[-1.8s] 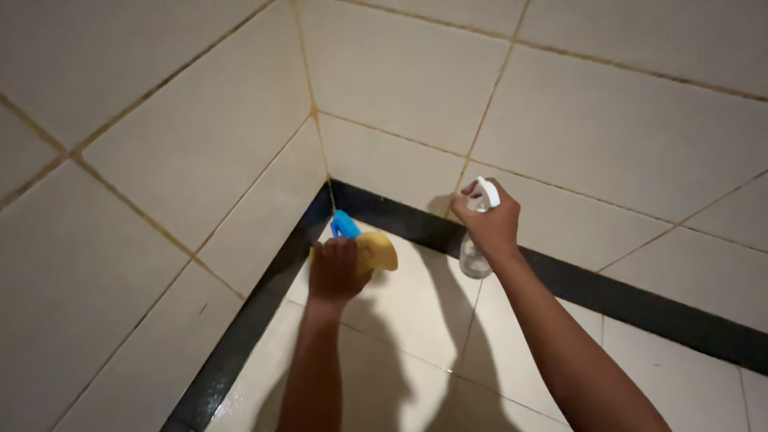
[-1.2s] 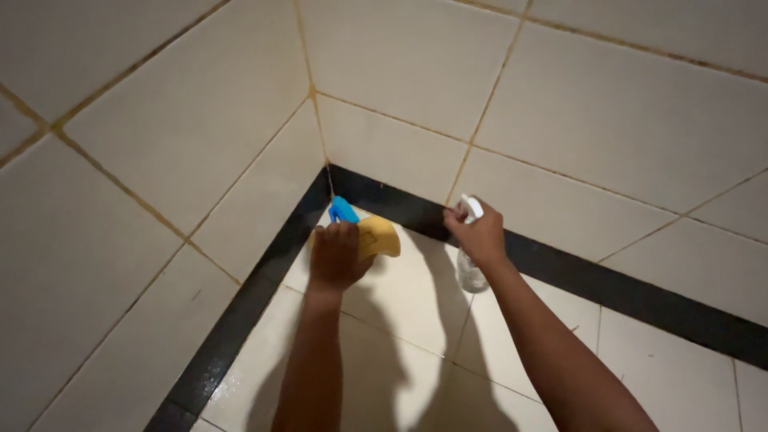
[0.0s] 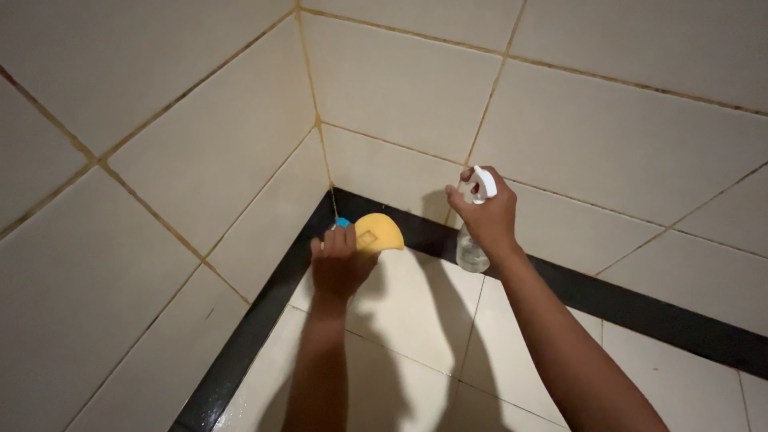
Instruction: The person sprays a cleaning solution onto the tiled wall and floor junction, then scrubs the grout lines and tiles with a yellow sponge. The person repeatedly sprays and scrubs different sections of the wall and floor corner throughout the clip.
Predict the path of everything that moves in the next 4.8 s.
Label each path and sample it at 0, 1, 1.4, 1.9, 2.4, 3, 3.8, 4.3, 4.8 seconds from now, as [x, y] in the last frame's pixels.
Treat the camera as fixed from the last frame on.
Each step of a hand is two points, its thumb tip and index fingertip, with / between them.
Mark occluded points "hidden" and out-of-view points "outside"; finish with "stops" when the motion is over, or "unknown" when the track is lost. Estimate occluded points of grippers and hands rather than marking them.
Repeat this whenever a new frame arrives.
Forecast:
yellow sponge: [362, 236] [366, 251] [360, 254] [327, 262] [337, 266] [335, 260] [347, 258] [383, 198] [379, 164]
clear spray bottle with white nozzle: [474, 234] [460, 225] [450, 231] [425, 281] [429, 277] [434, 275] [434, 273] [470, 231] [478, 182]
left hand: [380, 251]/[352, 233] [379, 262]/[359, 239] [370, 269]/[352, 251] [342, 272]/[331, 259] [345, 280]/[330, 252] [338, 272]/[324, 247] [354, 273]/[345, 251] [390, 212]/[379, 181] [388, 186]/[375, 145]
right hand: [449, 189]/[465, 187] [431, 186]/[447, 182] [420, 202]/[431, 200] [399, 247]/[404, 242] [398, 243]/[406, 241] [402, 245]/[407, 236] [413, 252]/[416, 242] [451, 203]/[458, 194] [451, 148]/[467, 154]

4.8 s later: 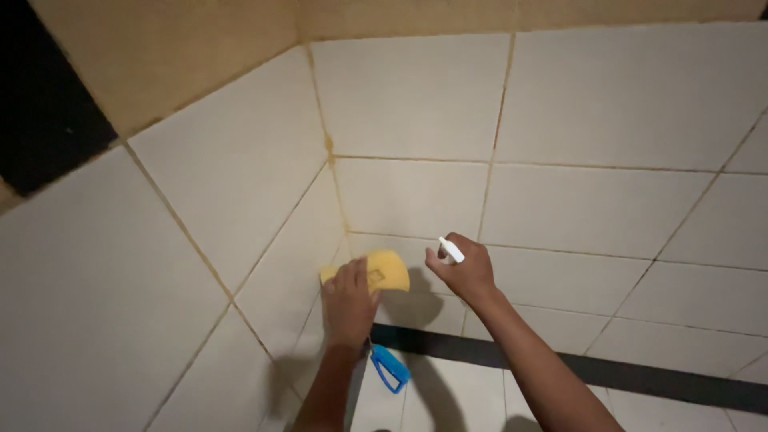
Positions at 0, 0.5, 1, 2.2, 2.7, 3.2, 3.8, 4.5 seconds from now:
yellow sponge: [367, 274] [371, 245] [375, 209] [361, 224] [434, 210] [462, 255] [460, 245] [469, 304]
clear spray bottle with white nozzle: [458, 276] [489, 246] [494, 248] [476, 232] [568, 251] [581, 320] [557, 313] [578, 356]
left hand: [379, 293]/[362, 258] [385, 264]/[364, 229] [378, 216]/[376, 192] [372, 241]/[359, 204] [441, 233]/[436, 192] [466, 277]/[464, 243] [466, 254]/[470, 232] [467, 310]/[468, 288]
right hand: [428, 251]/[443, 254] [462, 217]/[479, 221] [466, 221]/[481, 226] [448, 205]/[466, 209] [540, 216]/[555, 227] [551, 291]/[564, 295] [533, 297]/[542, 291] [544, 326]/[553, 320]

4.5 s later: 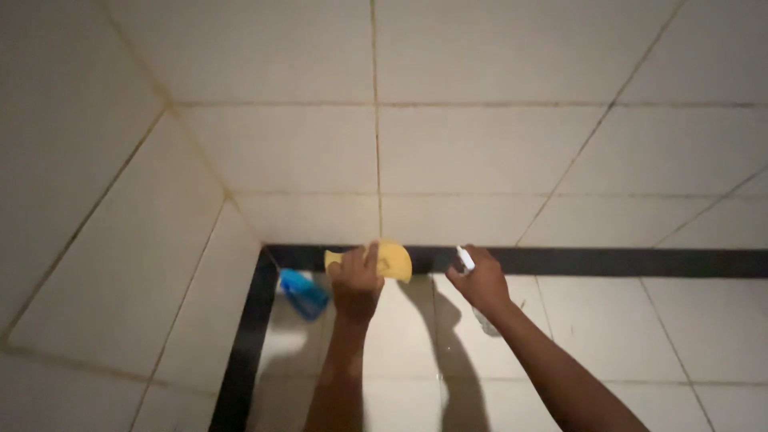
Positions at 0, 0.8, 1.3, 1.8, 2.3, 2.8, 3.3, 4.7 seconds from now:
yellow sponge: [372, 262] [330, 317] [349, 309] [316, 331] [291, 341] [287, 341] [317, 327] [519, 306]
clear spray bottle with white nozzle: [480, 300] [489, 313] [490, 311] [451, 332] [441, 328] [427, 331] [463, 319] [646, 341]
left hand: [371, 268]/[370, 245] [332, 321]/[338, 288] [351, 320]/[357, 285] [325, 325]/[323, 307] [304, 338]/[298, 319] [297, 336]/[292, 319] [328, 326]/[322, 304] [523, 317]/[530, 287]
right hand: [449, 275]/[458, 266] [440, 296]/[445, 274] [463, 296]/[472, 282] [414, 312]/[427, 303] [388, 330]/[394, 312] [388, 329]/[379, 317] [421, 310]/[419, 292] [585, 320]/[584, 297]

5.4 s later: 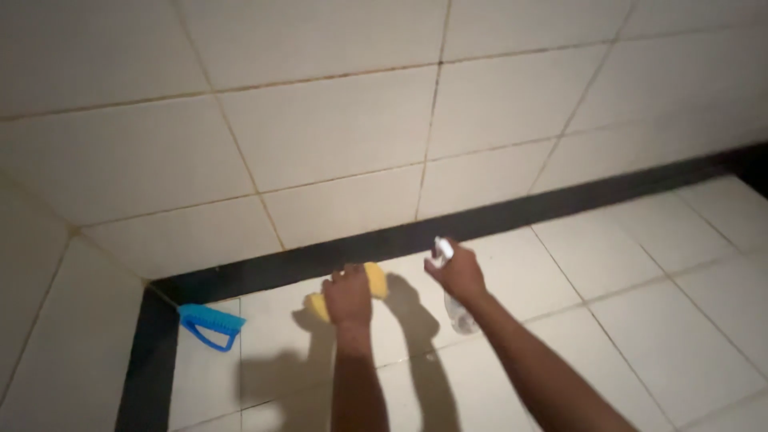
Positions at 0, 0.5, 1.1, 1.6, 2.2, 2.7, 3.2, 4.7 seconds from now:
yellow sponge: [348, 292] [305, 308] [310, 306] [310, 304] [308, 301] [315, 293] [313, 296] [307, 304]
clear spray bottle with white nozzle: [456, 296] [415, 303] [438, 301] [440, 290] [442, 288] [437, 283] [424, 280] [432, 304]
left hand: [356, 286]/[350, 266] [314, 304]/[309, 286] [322, 307]/[316, 283] [321, 304]/[317, 280] [322, 305]/[316, 281] [328, 302]/[321, 273] [325, 305]/[318, 274] [325, 323]/[310, 281]
right hand: [426, 262]/[438, 256] [381, 294]/[374, 281] [398, 286]/[397, 275] [399, 275]/[413, 270] [406, 274]/[417, 270] [409, 241]/[422, 245] [395, 247]/[407, 243] [399, 297]/[404, 284]

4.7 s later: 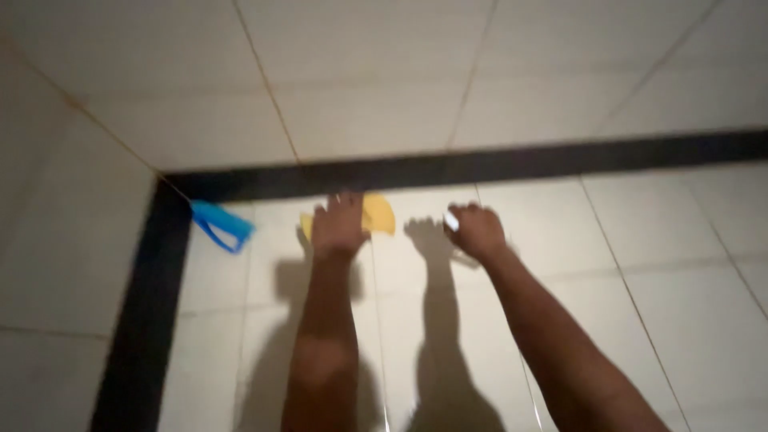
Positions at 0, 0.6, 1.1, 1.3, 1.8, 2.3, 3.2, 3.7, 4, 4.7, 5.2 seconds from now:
yellow sponge: [350, 218] [382, 215] [390, 194] [379, 159] [352, 187] [348, 139] [287, 160] [347, 270] [367, 288] [309, 347] outside
clear spray bottle with white nozzle: [478, 240] [465, 227] [463, 201] [492, 194] [560, 246] outside outside hidden hidden outside outside
left hand: [366, 240]/[357, 195] [388, 223]/[389, 198] [401, 205]/[386, 164] [397, 175]/[370, 131] [372, 202]/[342, 159] [377, 162]/[349, 92] [335, 189]/[276, 87] [369, 280]/[345, 233] [381, 293]/[366, 250] [334, 331]/[319, 312] outside
right hand: [444, 227]/[452, 214] [438, 222]/[446, 215] [444, 180]/[454, 179] [458, 152]/[479, 159] [484, 156]/[494, 166] [516, 108]/[530, 115] [552, 4]/[572, 41] [449, 202]/[469, 204] [439, 257]/[457, 247] [418, 296]/[425, 287] [303, 387]/[299, 365]

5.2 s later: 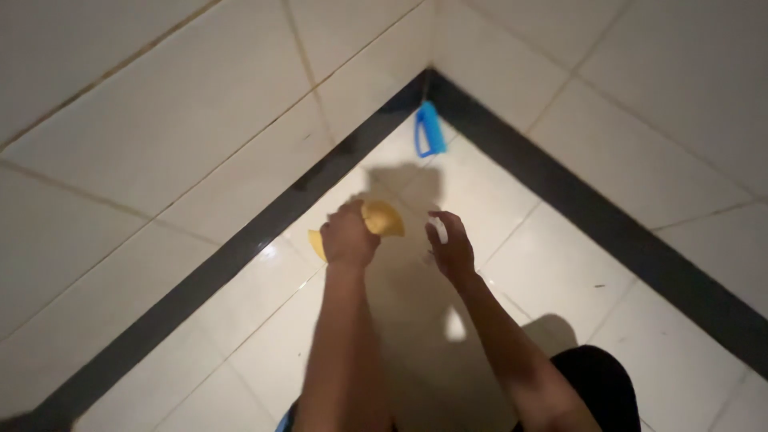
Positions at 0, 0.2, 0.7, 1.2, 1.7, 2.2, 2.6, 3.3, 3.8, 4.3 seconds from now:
yellow sponge: [359, 228] [346, 237] [332, 250] [458, 163] outside outside outside outside outside outside
clear spray bottle with white nozzle: [440, 244] [387, 251] [369, 271] [369, 271] hidden hidden hidden hidden hidden hidden
left hand: [374, 238]/[364, 206] [363, 249]/[347, 214] [349, 257]/[334, 220] [478, 169]/[477, 153] outside outside outside unknown
right hand: [428, 229]/[432, 218] [397, 245]/[402, 230] [390, 252]/[407, 224] [478, 198]/[480, 152] outside outside outside unknown

